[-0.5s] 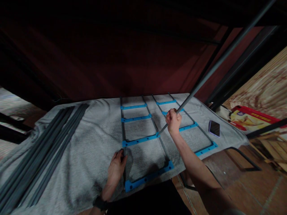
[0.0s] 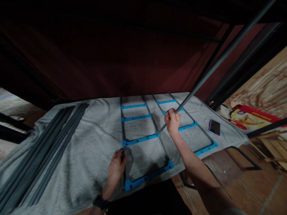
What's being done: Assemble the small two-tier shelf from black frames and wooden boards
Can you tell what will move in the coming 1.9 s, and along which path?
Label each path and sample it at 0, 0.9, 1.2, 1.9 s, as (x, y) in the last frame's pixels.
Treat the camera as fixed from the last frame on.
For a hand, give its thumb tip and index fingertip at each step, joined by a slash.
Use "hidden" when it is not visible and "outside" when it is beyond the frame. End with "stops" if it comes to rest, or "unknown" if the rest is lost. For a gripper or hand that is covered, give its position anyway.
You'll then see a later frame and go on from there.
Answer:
long gray metal rod: (214, 69) (203, 68) (197, 68) (185, 73)
right hand: (170, 109)/(168, 116) (164, 112)/(165, 118) (162, 113)/(164, 119) (163, 115)/(162, 111)

